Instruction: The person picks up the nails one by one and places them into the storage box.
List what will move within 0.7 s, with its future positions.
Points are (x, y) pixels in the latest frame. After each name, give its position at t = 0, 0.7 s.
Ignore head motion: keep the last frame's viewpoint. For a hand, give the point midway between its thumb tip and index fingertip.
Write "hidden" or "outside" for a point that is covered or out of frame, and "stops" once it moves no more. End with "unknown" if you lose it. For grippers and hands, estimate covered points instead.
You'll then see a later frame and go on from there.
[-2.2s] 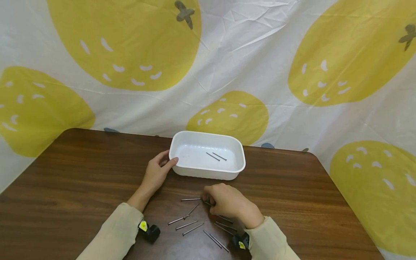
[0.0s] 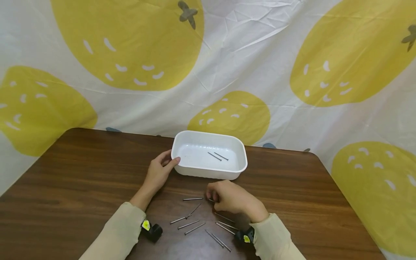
steel nail: (211, 200) (223, 178)
right hand: (216, 198) (223, 176)

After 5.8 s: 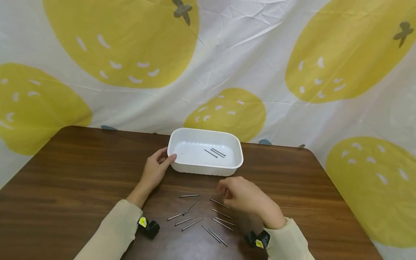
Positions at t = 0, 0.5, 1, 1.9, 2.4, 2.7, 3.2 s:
steel nail: (218, 202) (218, 202) (215, 200) (216, 196) (219, 182) (220, 176) (219, 162)
right hand: (224, 193) (220, 197) (219, 198) (221, 194) (224, 180) (224, 175) (221, 160)

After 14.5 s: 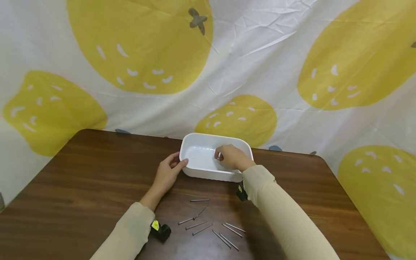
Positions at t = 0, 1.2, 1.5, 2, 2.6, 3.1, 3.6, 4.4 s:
right hand: (221, 158) (223, 161) (231, 166) (239, 188) (241, 202) (234, 217) stops

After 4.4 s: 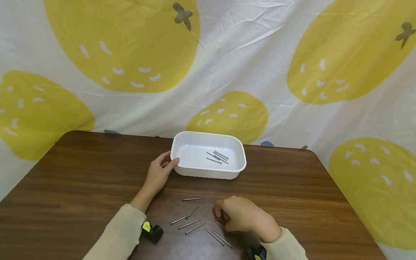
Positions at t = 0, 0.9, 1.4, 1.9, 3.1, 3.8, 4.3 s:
steel nail: (222, 220) (221, 210) (218, 187) (209, 162) (198, 159) (202, 157) (204, 158)
right hand: (228, 215) (227, 207) (221, 186) (212, 162) (201, 158) (204, 155) (206, 149)

